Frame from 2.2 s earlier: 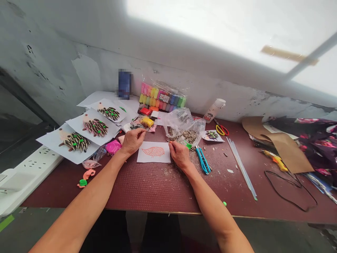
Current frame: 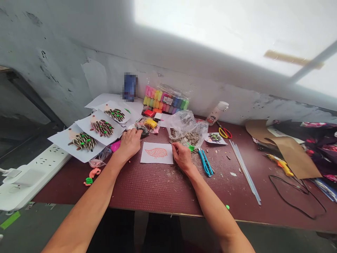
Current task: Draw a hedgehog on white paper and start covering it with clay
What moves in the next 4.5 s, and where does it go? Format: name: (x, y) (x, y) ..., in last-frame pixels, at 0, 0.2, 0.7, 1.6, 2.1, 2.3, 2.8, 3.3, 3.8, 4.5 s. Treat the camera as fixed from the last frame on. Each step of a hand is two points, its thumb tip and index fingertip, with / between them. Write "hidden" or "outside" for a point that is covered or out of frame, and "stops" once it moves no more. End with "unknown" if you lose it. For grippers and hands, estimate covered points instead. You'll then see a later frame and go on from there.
small plastic bag of peach clay: hidden hidden hidden (146, 141) (153, 134) (154, 137) (153, 140) (154, 142) stops
left hand: (137, 138)/(142, 133) (138, 138)/(144, 131) (139, 139)/(145, 133) (153, 134)/(151, 129) (158, 135)/(156, 137) (158, 137)/(157, 139) (156, 138)/(155, 142) (156, 138)/(154, 141) (157, 136)/(154, 143) (156, 136)/(159, 137)
right hand: (173, 146)/(170, 147) (173, 146)/(170, 147) (173, 146)/(170, 146) (158, 142)/(157, 143) (159, 134)/(158, 137) (160, 135)/(159, 141) (158, 139)/(159, 145) (158, 141)/(158, 143) (158, 142)/(154, 139) (156, 142)/(153, 142)

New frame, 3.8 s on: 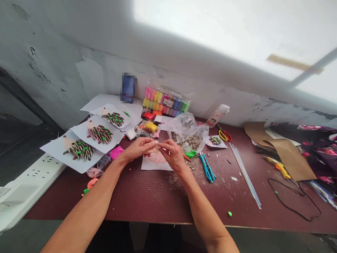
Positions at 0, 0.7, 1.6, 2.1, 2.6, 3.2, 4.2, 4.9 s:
small plastic bag of peach clay: (153, 148) (153, 149) (151, 139) (145, 137) hidden hidden (137, 134) (137, 134)
small piece of peach clay: hidden hidden (156, 150) (158, 148) (158, 149) (152, 153) (148, 156) (148, 156)
left hand: (159, 143)/(155, 149) (158, 143)/(160, 143) (155, 139)/(151, 140) (144, 136)/(146, 132) (145, 140)/(149, 137) (147, 143)/(151, 145) (145, 148)/(149, 149) (145, 148)/(149, 149)
right hand: (159, 148)/(155, 145) (158, 148)/(154, 147) (154, 149)/(156, 152) (157, 147)/(158, 150) (158, 149)/(161, 151) (156, 155)/(150, 153) (149, 159)/(149, 160) (150, 159)/(150, 159)

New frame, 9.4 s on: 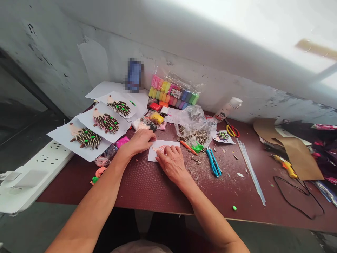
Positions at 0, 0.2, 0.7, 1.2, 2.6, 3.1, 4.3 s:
right hand: (156, 157)/(159, 153) (156, 156)/(160, 155) (156, 156)/(157, 151) (158, 154)/(162, 155) (148, 154)/(151, 150) (157, 152)/(154, 148) (154, 156)/(156, 154)

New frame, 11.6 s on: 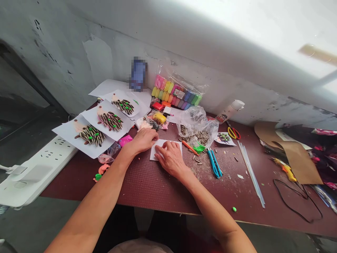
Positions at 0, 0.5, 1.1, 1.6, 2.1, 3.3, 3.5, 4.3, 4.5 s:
right hand: (155, 153)/(156, 150) (156, 154)/(157, 150) (155, 155)/(156, 150) (156, 155)/(157, 150) (157, 155)/(160, 152) (160, 154)/(162, 151) (157, 155)/(159, 150) (159, 154)/(162, 151) (160, 153)/(164, 151)

